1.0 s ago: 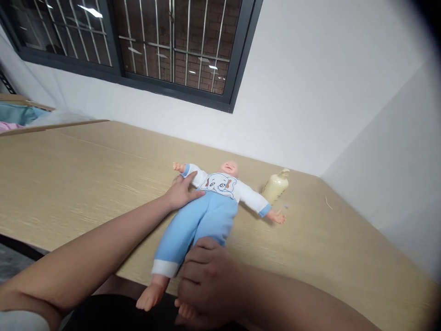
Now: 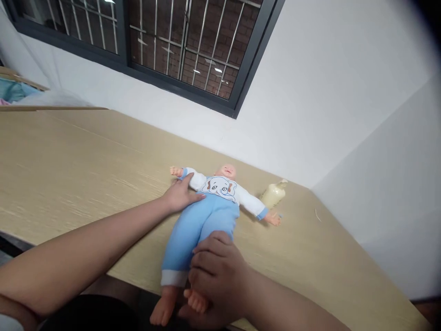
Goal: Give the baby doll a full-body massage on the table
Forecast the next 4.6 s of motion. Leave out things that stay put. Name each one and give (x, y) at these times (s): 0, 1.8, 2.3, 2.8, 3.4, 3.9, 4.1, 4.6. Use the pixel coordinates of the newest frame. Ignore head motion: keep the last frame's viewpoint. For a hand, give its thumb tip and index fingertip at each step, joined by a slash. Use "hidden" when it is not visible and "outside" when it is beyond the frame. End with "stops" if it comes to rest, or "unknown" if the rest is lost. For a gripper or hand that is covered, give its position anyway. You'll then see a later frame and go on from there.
baby doll in blue overalls: (214, 207) (208, 199) (188, 194) (206, 211) (211, 217) (212, 218) (214, 217) (217, 223)
left hand: (205, 195)/(193, 174) (192, 167)/(217, 184) unknown
right hand: (180, 314)/(195, 286) (216, 230)/(231, 188) (230, 205)/(208, 207) (227, 209)/(230, 196) (224, 210)/(228, 200) (226, 212)/(232, 213) (236, 209)/(241, 209) (215, 223)/(213, 227)

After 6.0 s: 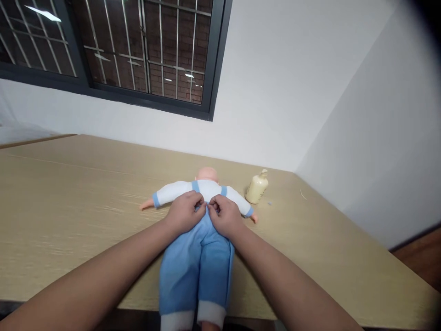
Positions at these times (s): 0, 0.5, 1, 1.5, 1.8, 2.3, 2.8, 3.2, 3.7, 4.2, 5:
left hand: (203, 205)/(200, 209) (204, 202)/(203, 206) (206, 206)/(205, 210) (206, 205)/(204, 210) (206, 206)/(208, 201) (206, 205)/(210, 196) (207, 205)/(210, 196) (209, 203)/(208, 194) (196, 194)/(195, 194) unknown
right hand: (212, 207)/(211, 207) (211, 204)/(211, 208) (212, 206)/(212, 208) (212, 204)/(213, 208) (212, 204)/(210, 200) (214, 202)/(210, 197) (212, 201)/(210, 196) (211, 200)/(210, 193) (218, 198)/(219, 192) stops

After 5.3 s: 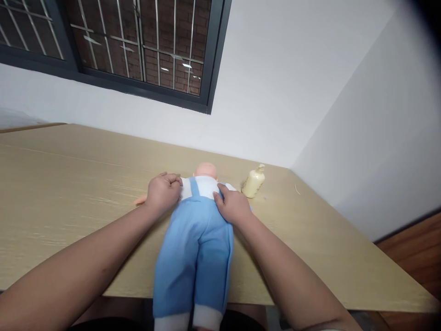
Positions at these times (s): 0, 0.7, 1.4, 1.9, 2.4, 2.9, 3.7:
left hand: (177, 184)/(183, 186) (180, 190)/(186, 181) (187, 179)/(185, 169) (176, 187)/(184, 180) (194, 196)/(193, 192) (202, 209)/(220, 219) (190, 184)/(209, 192)

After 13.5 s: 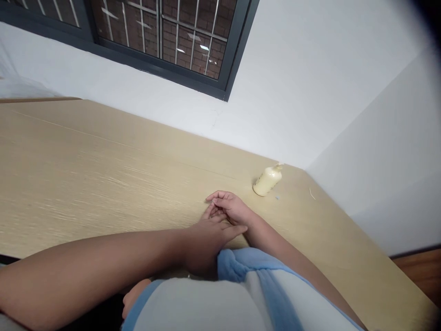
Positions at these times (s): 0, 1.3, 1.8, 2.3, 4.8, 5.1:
baby doll in blue overalls: (243, 291) (241, 248) (226, 211) (218, 203) (214, 229) (214, 229)
left hand: (227, 276)/(246, 230) (236, 222)/(237, 223) (221, 192)/(219, 191) (214, 186)/(211, 188) (227, 168)/(223, 170) (228, 172)/(224, 170)

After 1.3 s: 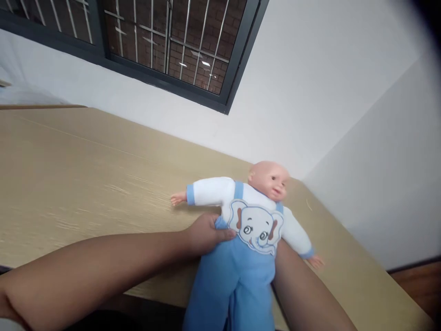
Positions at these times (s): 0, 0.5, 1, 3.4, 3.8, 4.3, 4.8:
baby doll in blue overalls: (243, 260) (226, 221) (219, 213) (216, 240) stops
left hand: (238, 233)/(238, 234) (223, 202)/(221, 202) (216, 197)/(212, 198) (228, 178)/(225, 181) (230, 182)/(225, 181) stops

